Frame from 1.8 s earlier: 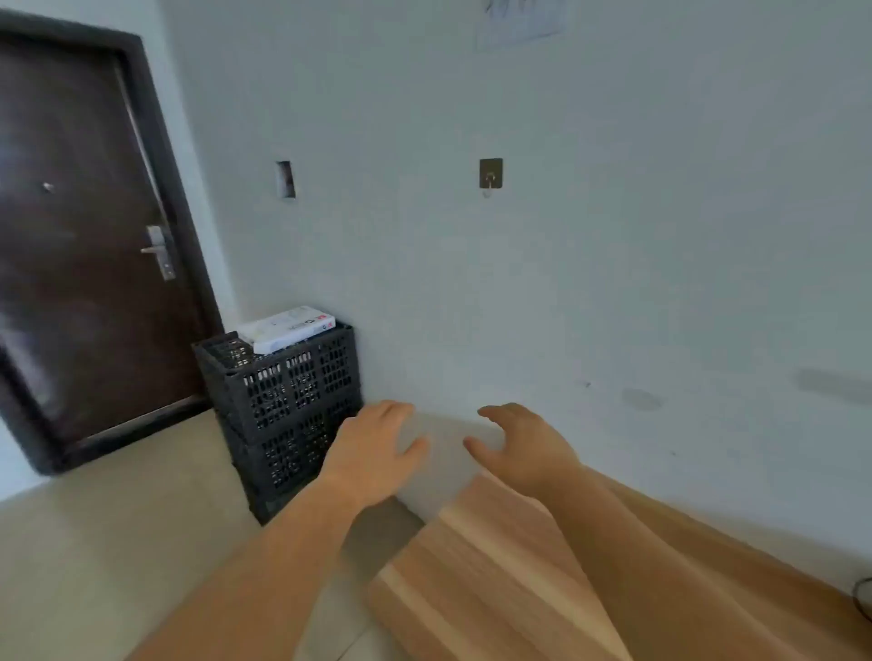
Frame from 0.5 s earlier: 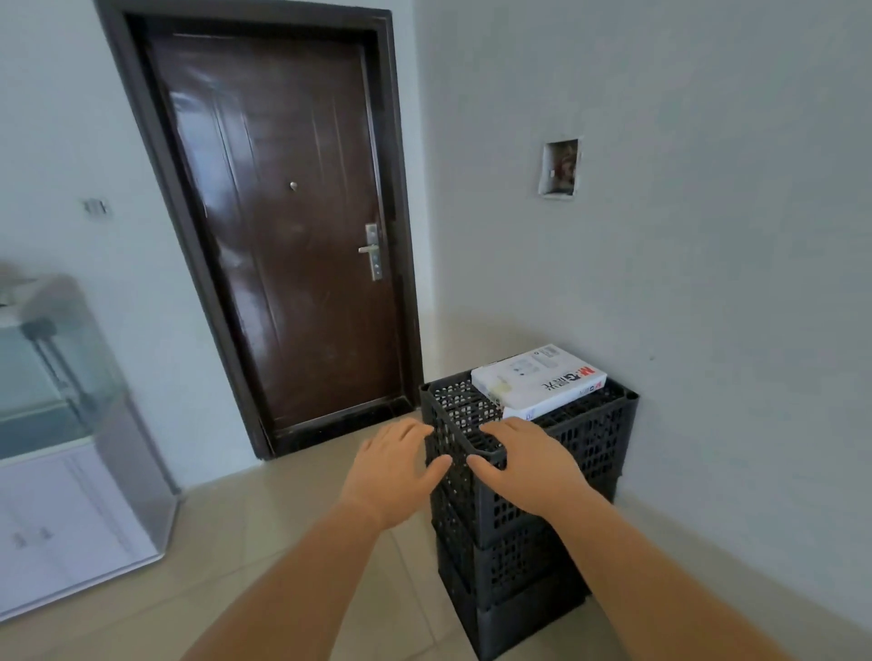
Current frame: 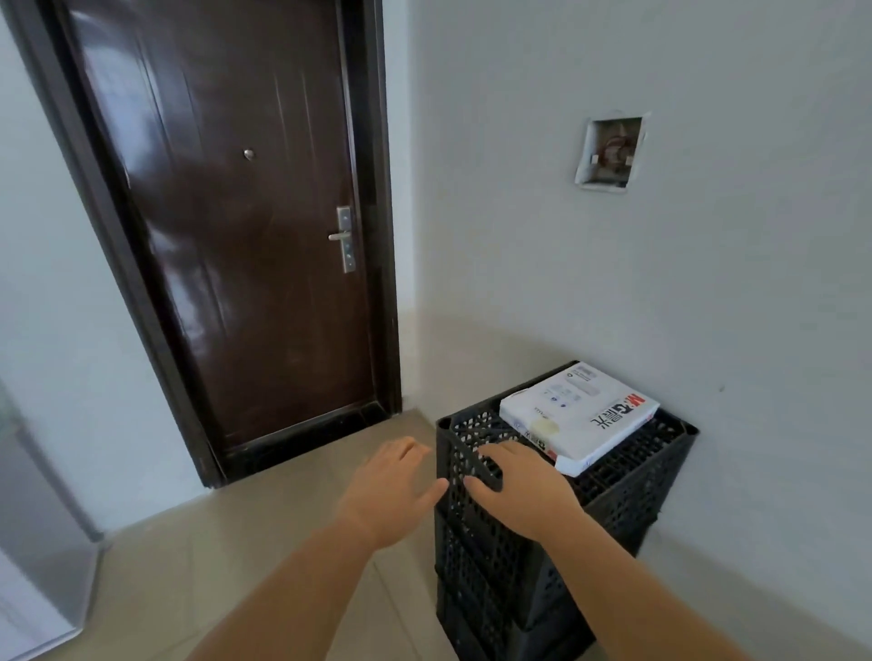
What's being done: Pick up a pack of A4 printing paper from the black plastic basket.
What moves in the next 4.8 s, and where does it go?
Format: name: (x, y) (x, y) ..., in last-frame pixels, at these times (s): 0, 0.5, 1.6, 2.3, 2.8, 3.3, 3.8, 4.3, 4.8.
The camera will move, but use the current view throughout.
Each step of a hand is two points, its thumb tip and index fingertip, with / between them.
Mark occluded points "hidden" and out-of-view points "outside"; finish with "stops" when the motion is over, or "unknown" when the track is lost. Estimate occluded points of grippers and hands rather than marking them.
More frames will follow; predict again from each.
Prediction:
left hand: (444, 475)/(430, 441) (456, 396)/(451, 379) (531, 386)/(539, 382) (520, 395)/(526, 391) (527, 394)/(534, 391) (529, 423)/(544, 407) (523, 437)/(545, 405) (528, 439)/(551, 420) (529, 437)/(543, 425)
right hand: (466, 475)/(477, 445) (475, 403)/(489, 391) (538, 401)/(557, 404) (560, 426)/(563, 433) (538, 424)/(541, 429) (514, 457)/(517, 457) (551, 455)/(577, 442) (566, 473)/(597, 454) (560, 465)/(590, 453)

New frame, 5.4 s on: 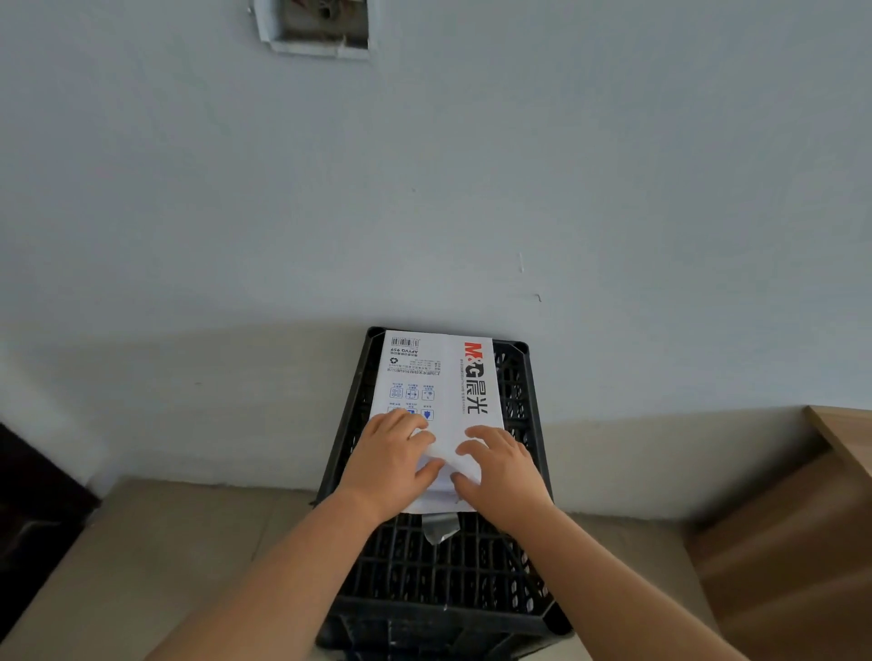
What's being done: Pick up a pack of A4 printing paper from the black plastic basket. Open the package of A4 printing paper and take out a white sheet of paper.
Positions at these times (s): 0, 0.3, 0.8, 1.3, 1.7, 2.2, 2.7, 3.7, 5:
white M&G A4 paper pack: (437, 410) (432, 412) (430, 411) (432, 413) (433, 412) (431, 413) (430, 414) (436, 416) (427, 466)
white sheet of paper: hidden hidden (431, 482) (431, 482) (434, 482) (433, 481) (434, 482) (433, 483) (437, 534)
left hand: (439, 459)/(429, 442) (420, 475)/(414, 461) (413, 488)/(415, 466) (403, 473)/(415, 465) (402, 468)/(413, 466) (405, 464)/(413, 465) (407, 464)/(412, 464) (392, 464)/(412, 459) (372, 592)/(398, 562)
right hand: (455, 471)/(457, 447) (453, 456)/(452, 442) (459, 450)/(459, 446) (460, 453)/(460, 452) (459, 451)/(460, 451) (459, 452)/(461, 451) (458, 451)/(460, 452) (461, 451)/(461, 449) (504, 515)/(513, 517)

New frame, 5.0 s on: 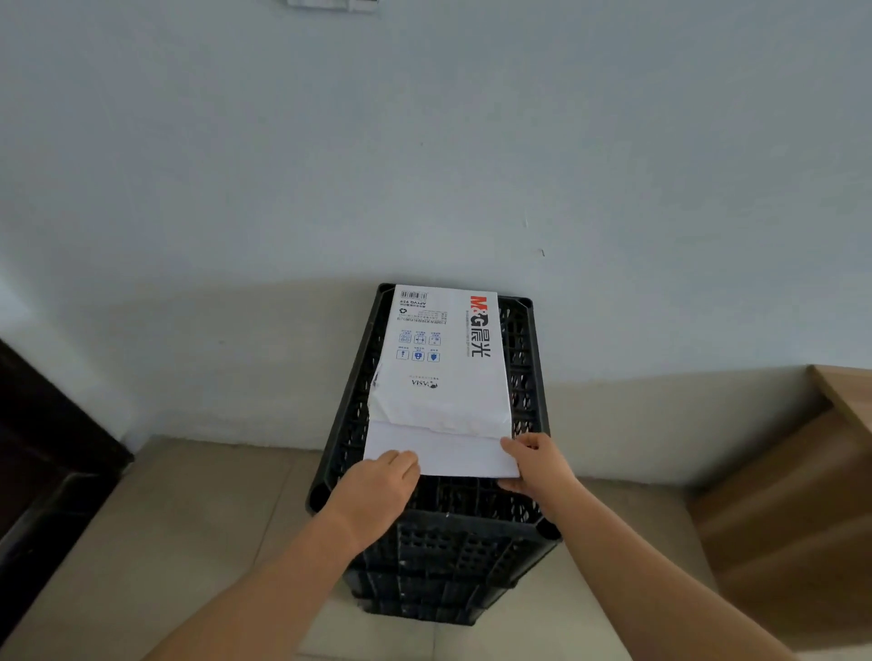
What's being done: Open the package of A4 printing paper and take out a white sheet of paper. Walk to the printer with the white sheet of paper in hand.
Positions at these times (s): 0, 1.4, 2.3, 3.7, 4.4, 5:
white sheet of paper: (440, 450) (431, 534) (592, 527) outside outside outside
left hand: (382, 503)/(406, 478) (351, 591)/(358, 540) (449, 605)/(469, 554) outside outside outside
right hand: (503, 441)/(511, 444) (505, 584)/(503, 554) (690, 614)/(708, 577) outside unknown

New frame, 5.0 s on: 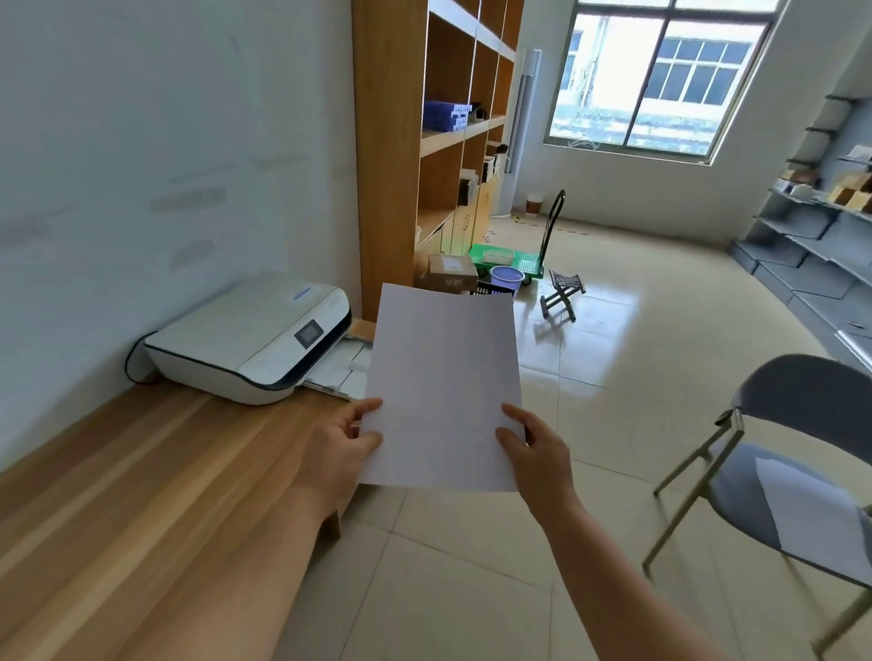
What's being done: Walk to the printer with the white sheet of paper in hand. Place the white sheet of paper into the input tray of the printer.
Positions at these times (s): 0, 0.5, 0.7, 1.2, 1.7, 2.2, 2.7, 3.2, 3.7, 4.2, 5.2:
white sheet of paper: (443, 388) (474, 306) (470, 297) (403, 293) (360, 322) (368, 333) (388, 364) (388, 369) (368, 366) (359, 368) (359, 366)
left hand: (382, 431)/(384, 400) (437, 319)/(432, 305) (440, 309)/(435, 297) (395, 305)/(386, 294) (360, 337)/(345, 332) (379, 348)/(365, 345) (401, 379)/(384, 381) (399, 386)/(385, 385) (371, 384)/(359, 381) (351, 385)/(335, 382) (373, 378)/(355, 366)
right hand: (502, 432)/(501, 406) (514, 331)/(515, 316) (509, 315)/(507, 303) (437, 282)/(431, 279) (385, 299)/(377, 295) (395, 313)/(386, 310) (418, 347)/(410, 344) (418, 351)/(409, 349) (394, 346)/(385, 346) (377, 342)/(365, 345) (387, 359)/(354, 353)

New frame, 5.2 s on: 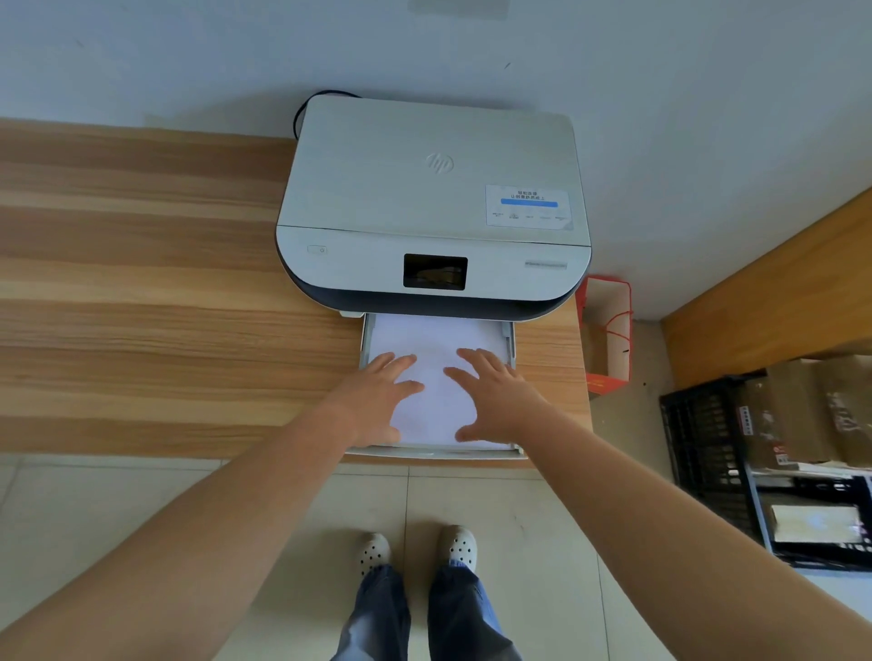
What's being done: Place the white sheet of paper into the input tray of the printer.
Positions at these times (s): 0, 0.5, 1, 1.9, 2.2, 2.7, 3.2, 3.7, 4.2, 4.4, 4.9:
left hand: (398, 427)/(422, 378) (397, 434)/(423, 380) (397, 436)/(420, 387) (384, 378)/(379, 353) (369, 356)/(356, 370) (363, 351)/(357, 366) (365, 350)/(360, 365) (365, 350)/(361, 365) (372, 354)/(366, 361) (371, 357)/(360, 365) (408, 471)/(411, 400)
right hand: (455, 431)/(447, 362) (465, 445)/(455, 369) (462, 445)/(455, 371) (518, 367)/(514, 363) (526, 362)/(523, 375) (520, 367)/(513, 372) (520, 367)/(513, 371) (522, 367)/(515, 367) (526, 373)/(517, 366) (522, 374)/(517, 368) (455, 471)/(464, 396)

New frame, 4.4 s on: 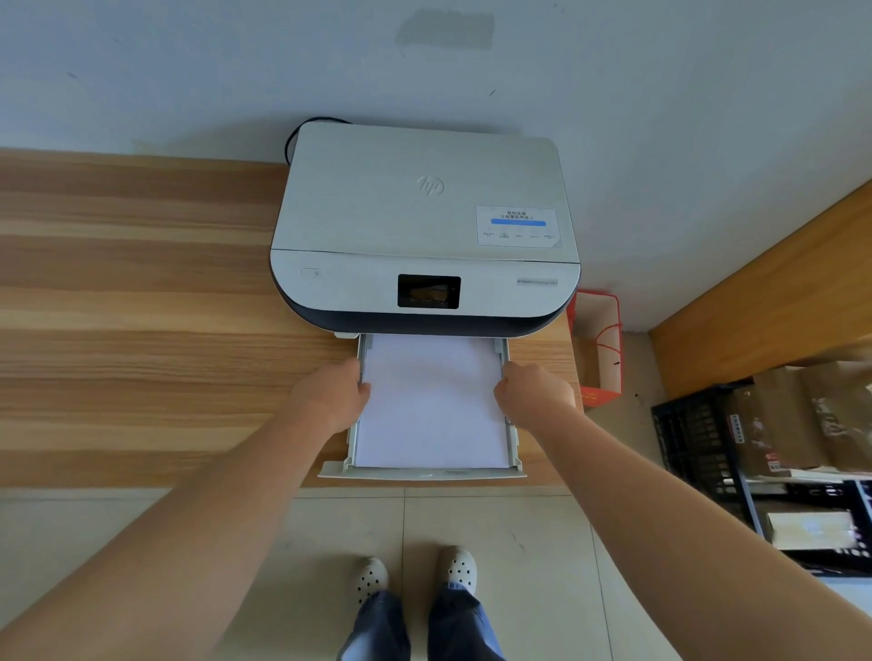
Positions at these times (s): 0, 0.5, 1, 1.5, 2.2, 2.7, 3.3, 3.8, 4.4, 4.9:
printer input tray: (432, 408) (432, 409) (432, 402) (430, 384) (433, 362) (431, 351) (434, 345) (435, 343) hidden hidden
left hand: (367, 378)/(356, 386) (408, 492)/(408, 420) (400, 458)/(400, 395) (401, 422)/(397, 356) (395, 382)/(388, 315) (393, 367)/(390, 296) (388, 351)/(390, 294) (380, 351)/(391, 291) (373, 338)/(389, 292) (405, 348)/(392, 297)
right hand: (518, 391)/(513, 385) (455, 491)/(461, 414) (462, 461)/(467, 391) (459, 426)/(464, 353) (462, 378)/(476, 300) (466, 370)/(477, 294) (469, 358)/(480, 297) (473, 350)/(478, 295) (475, 336)/(477, 298) (459, 353)/(475, 298)

